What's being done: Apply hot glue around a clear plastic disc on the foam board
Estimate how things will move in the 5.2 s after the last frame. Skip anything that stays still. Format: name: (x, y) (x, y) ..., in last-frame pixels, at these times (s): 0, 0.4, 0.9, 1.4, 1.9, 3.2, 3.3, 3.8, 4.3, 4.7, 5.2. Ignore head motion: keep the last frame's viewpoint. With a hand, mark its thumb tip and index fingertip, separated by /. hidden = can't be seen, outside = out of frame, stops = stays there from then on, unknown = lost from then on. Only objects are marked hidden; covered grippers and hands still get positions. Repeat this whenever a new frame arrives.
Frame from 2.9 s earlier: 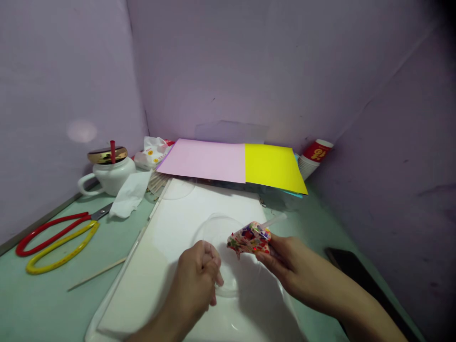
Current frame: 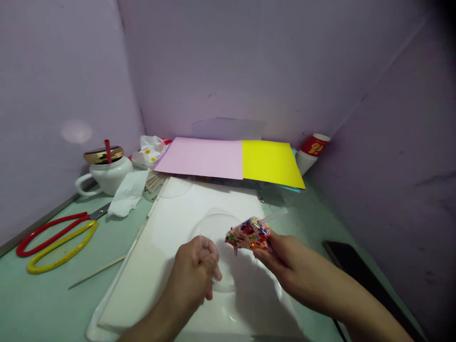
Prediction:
floral patterned hot glue gun: (251, 235) (258, 232) (264, 222) (271, 213) (252, 224) (244, 226) stops
clear plastic disc: (220, 252) (220, 252) (223, 244) (205, 228) (211, 238) stops
left hand: (215, 255)/(217, 258) (218, 250)/(217, 256) (185, 245)/(206, 231) (193, 228)/(178, 202) (199, 234)/(194, 230) (195, 238)/(193, 231) stops

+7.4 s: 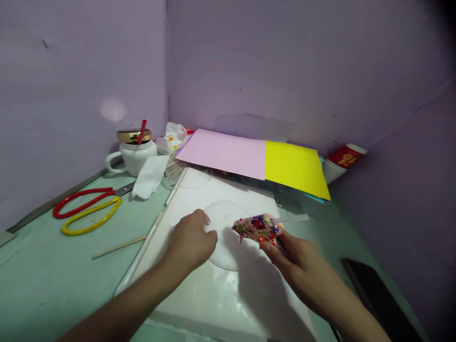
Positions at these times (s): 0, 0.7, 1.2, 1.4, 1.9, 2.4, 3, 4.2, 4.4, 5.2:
floral patterned hot glue gun: (261, 230) (264, 229) (262, 230) (262, 229) (262, 229) (263, 230) (268, 223) (286, 249) (278, 251) (277, 250)
clear plastic disc: (230, 237) (231, 236) (231, 236) (231, 237) (231, 237) (231, 236) (230, 236) (238, 245) stops
left hand: (209, 231)/(208, 223) (209, 232)/(208, 224) (209, 232)/(207, 223) (209, 231)/(208, 223) (209, 232)/(208, 223) (209, 231)/(208, 224) (209, 231)/(208, 224) (224, 231)/(215, 242) (224, 233)/(214, 244) (224, 235)/(213, 244)
right hand: (262, 241)/(259, 244) (263, 240)/(262, 246) (262, 241)/(261, 246) (262, 241)/(261, 246) (263, 241)/(261, 245) (262, 241)/(259, 245) (267, 232)/(270, 249) (290, 263)/(273, 249) (283, 265)/(269, 254) (279, 261)/(264, 249)

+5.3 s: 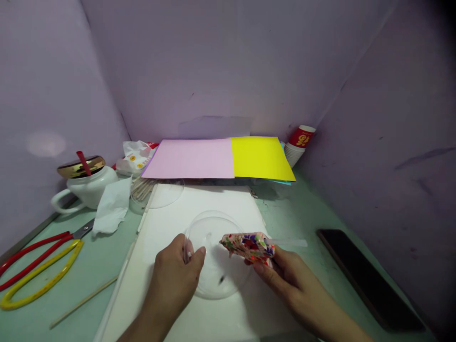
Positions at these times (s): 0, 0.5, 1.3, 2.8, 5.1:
floral patterned hot glue gun: (250, 247) (308, 215) (264, 241) (266, 230) (264, 233)
clear plastic disc: (217, 256) (212, 239) (221, 271) (211, 264) (196, 249)
left hand: (200, 247)/(188, 263) (180, 253)/(197, 239) (200, 240)/(194, 227) (184, 237)/(183, 235) (126, 222)/(131, 235)
right hand: (252, 258)/(240, 248) (305, 230)/(287, 232) (265, 255)/(253, 252) (267, 238)/(265, 254) (266, 244)/(265, 262)

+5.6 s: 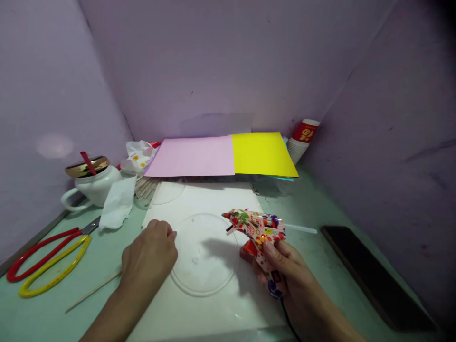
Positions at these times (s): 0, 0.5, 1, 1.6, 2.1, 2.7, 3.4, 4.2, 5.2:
floral patterned hot glue gun: (259, 231) (266, 225) (281, 219) (258, 240) (254, 244) (245, 239) (237, 232) stops
clear plastic disc: (203, 254) (208, 259) (207, 244) (213, 247) (216, 251) (217, 250) stops
left hand: (168, 230)/(170, 241) (187, 234)/(180, 224) (187, 230)/(179, 241) (196, 257)/(190, 263) (198, 262)/(192, 266) (198, 265)/(193, 263) (195, 269)/(191, 263) (198, 265)/(192, 261) (198, 262)/(192, 261)
right hand: (261, 240)/(262, 262) (266, 233)/(257, 245) (280, 233)/(273, 248) (260, 254)/(244, 238) (254, 258)/(239, 242) (243, 250)/(238, 242) (238, 243)/(237, 245) (240, 240)/(241, 248) (241, 240)/(241, 247)

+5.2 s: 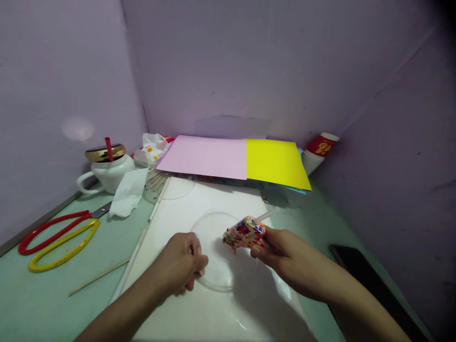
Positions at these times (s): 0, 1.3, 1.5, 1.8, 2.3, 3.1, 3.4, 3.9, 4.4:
floral patterned hot glue gun: (247, 235) (246, 234) (253, 236) (246, 242) (249, 253) (250, 234) (248, 233) (247, 234) (245, 236)
clear plastic disc: (219, 251) (219, 241) (221, 247) (218, 258) (216, 259) (221, 246) (223, 246) (223, 249) (219, 249)
left hand: (204, 262)/(200, 260) (206, 257)/(197, 258) (208, 256)/(199, 263) (203, 262)/(200, 261) (199, 270)/(196, 268) (214, 249)/(201, 261) (216, 247)/(203, 261) (208, 256)/(200, 260) (204, 259)/(199, 259)
right hand: (251, 246)/(251, 253) (253, 246)/(248, 255) (255, 245)/(247, 252) (251, 249)/(243, 246) (251, 257)/(242, 261) (257, 247)/(252, 250) (255, 243)/(253, 251) (253, 247)/(248, 250) (253, 250)/(246, 246)

